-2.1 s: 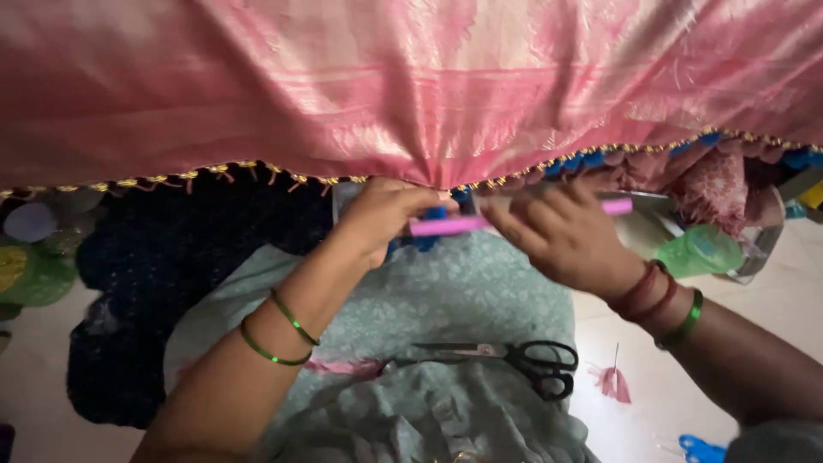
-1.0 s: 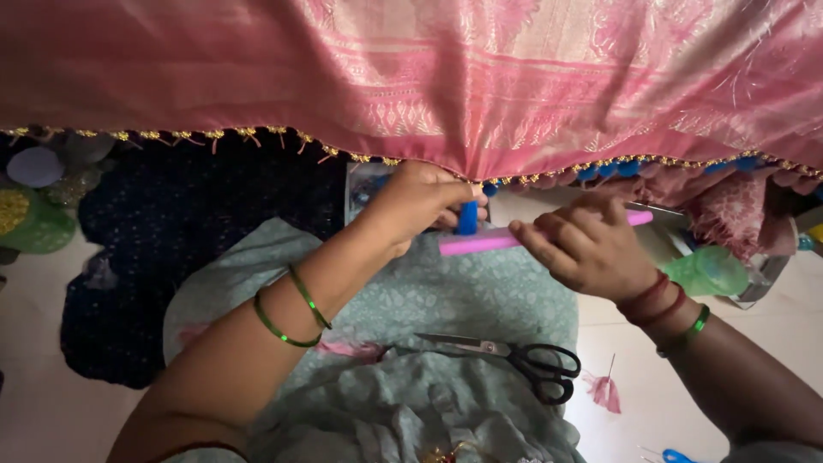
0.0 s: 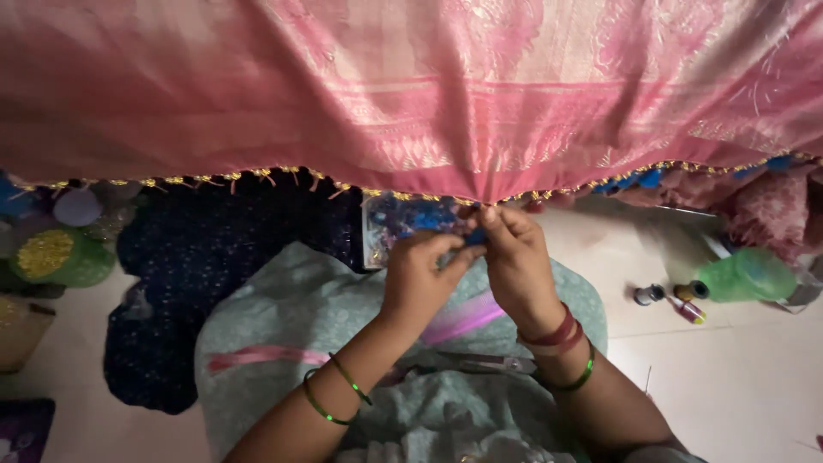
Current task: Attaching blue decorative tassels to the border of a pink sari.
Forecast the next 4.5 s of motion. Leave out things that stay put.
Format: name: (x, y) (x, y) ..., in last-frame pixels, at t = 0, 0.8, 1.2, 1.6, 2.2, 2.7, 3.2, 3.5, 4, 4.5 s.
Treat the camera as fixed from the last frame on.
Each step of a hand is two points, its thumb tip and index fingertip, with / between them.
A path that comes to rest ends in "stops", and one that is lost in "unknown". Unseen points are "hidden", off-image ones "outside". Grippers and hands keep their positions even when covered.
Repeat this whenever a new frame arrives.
blue thread tassel: (476, 234) (486, 222) (480, 239) (496, 224) (491, 225) (487, 225) (486, 225) (481, 224) (476, 237) hidden
left hand: (474, 243)/(463, 237) (482, 218)/(491, 222) (477, 213)/(484, 217) (486, 216)/(498, 220) (482, 205)/(497, 216) (480, 205)/(495, 215) (484, 203)/(498, 215) (483, 201)/(496, 213) (496, 217)/(499, 214) (461, 198)/(464, 185)
right hand: (488, 213)/(472, 220) (619, 208)/(624, 201) outside (512, 264)/(504, 253) (627, 261)/(624, 265) (522, 294)/(508, 240) (588, 274)/(590, 234) (563, 263)/(556, 238) (513, 195)/(493, 183) (451, 180)/(435, 166)

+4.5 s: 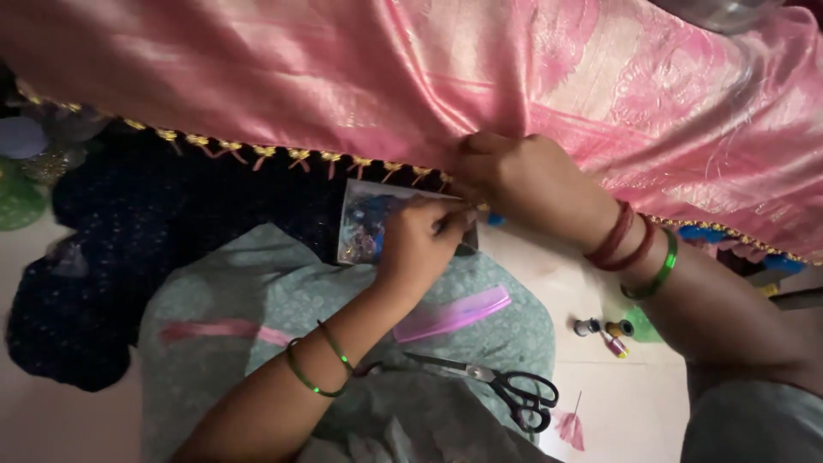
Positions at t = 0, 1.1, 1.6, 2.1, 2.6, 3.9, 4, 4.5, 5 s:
blue thread tassel: hidden hidden (454, 245) (440, 231) (444, 224) (475, 236) stops
left hand: (465, 214)/(469, 203) (466, 220)/(467, 211) (469, 223)/(469, 216) (470, 225)/(468, 217) (470, 220)/(466, 209) (468, 220)/(467, 226) (477, 225)/(478, 224) (477, 238)/(473, 232) (477, 236)/(476, 227)
right hand: (466, 194)/(454, 180) (483, 202)/(456, 191) (488, 212)/(486, 198) (502, 223)/(473, 208) (489, 205)/(479, 189) (485, 228)/(485, 228) (484, 228)/(485, 229) (483, 228)/(488, 229) (506, 232)/(500, 218)

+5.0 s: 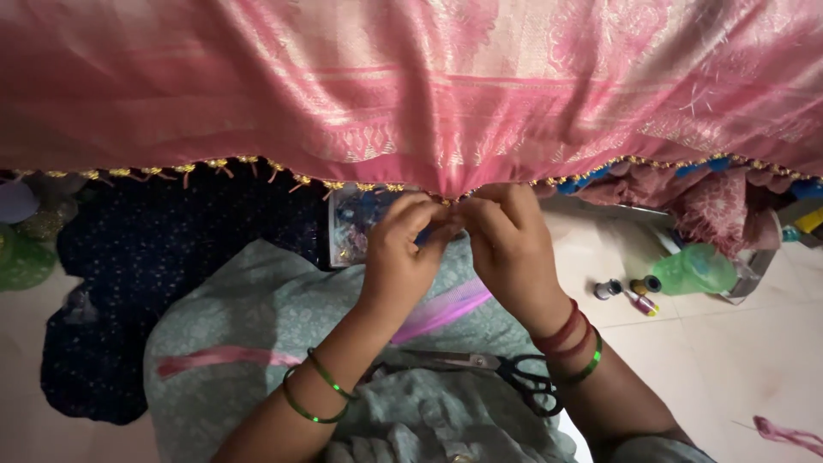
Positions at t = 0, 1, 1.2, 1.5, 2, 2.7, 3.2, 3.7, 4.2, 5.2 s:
blue thread tassel: (451, 220) (453, 235) (454, 228) (445, 236) (456, 227) (452, 221) (451, 228) (441, 226) (453, 211) (453, 234)
left hand: (452, 226)/(450, 216) (444, 225)/(445, 225) (446, 227)/(444, 225) (441, 223)/(439, 220) (448, 225)/(443, 222) (455, 246)/(455, 233) (431, 220)/(435, 209) (429, 205)/(424, 205) (455, 230)/(454, 219) (450, 226)/(444, 219)
right hand: (478, 219)/(466, 205) (467, 225)/(468, 211) (465, 223)/(467, 201) (452, 221)/(452, 205) (468, 224)/(463, 212) (467, 229)/(471, 227) (470, 219)/(471, 210) (494, 223)/(471, 209) (473, 221)/(470, 210) (471, 226)/(465, 214)

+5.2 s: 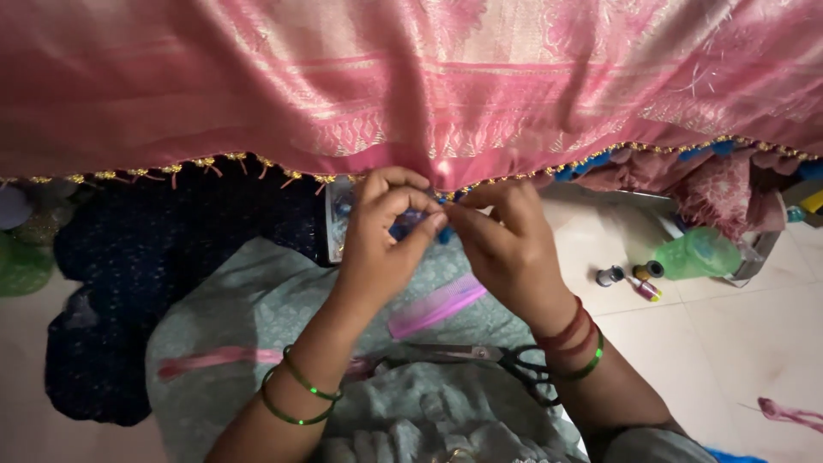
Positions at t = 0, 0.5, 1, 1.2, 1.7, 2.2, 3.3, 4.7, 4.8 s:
black-handled scissors: (498, 354) (498, 354) (498, 354) (498, 354) (493, 356) (548, 370) (574, 263) (543, 269) (536, 287)
blue thread tassel: (444, 228) (462, 235) (456, 237) (443, 228) (367, 231) (432, 213) (432, 210) (415, 186) (415, 186)
left hand: (440, 219)/(433, 213) (447, 227)/(442, 219) (428, 210)/(424, 211) (435, 230)/(429, 229) (430, 221)/(423, 219) (439, 195)/(431, 195) (445, 178)/(448, 166) (412, 221)/(417, 223) (397, 211)/(406, 213)
right hand: (461, 219)/(455, 207) (465, 227)/(465, 210) (476, 216)/(482, 210) (468, 232)/(470, 226) (510, 358)/(504, 346) (578, 405)/(562, 373) (586, 326)/(604, 304) (560, 305)/(565, 286) (556, 322)/(560, 300)

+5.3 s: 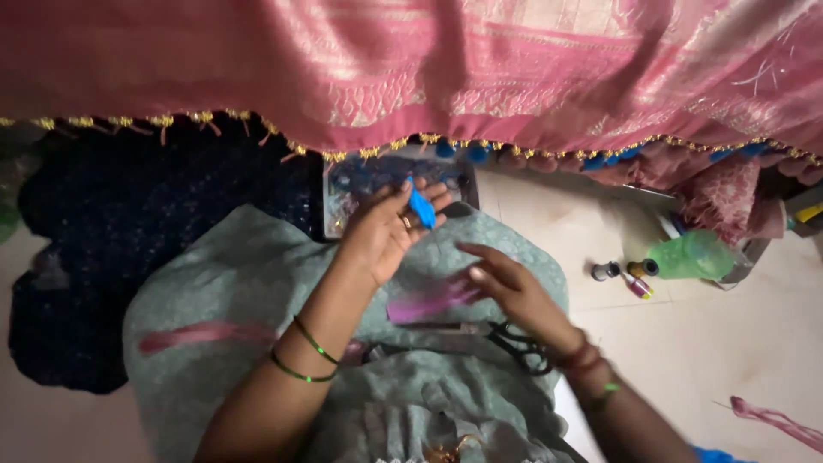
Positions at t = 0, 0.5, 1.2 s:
blue thread offcut: (422, 207) (490, 242) (569, 282)
left hand: (405, 187)/(421, 187) (438, 177)/(439, 165) (462, 173)/(472, 169)
right hand: (472, 282)/(457, 258) (490, 198)/(489, 186) (596, 274)/(601, 257)

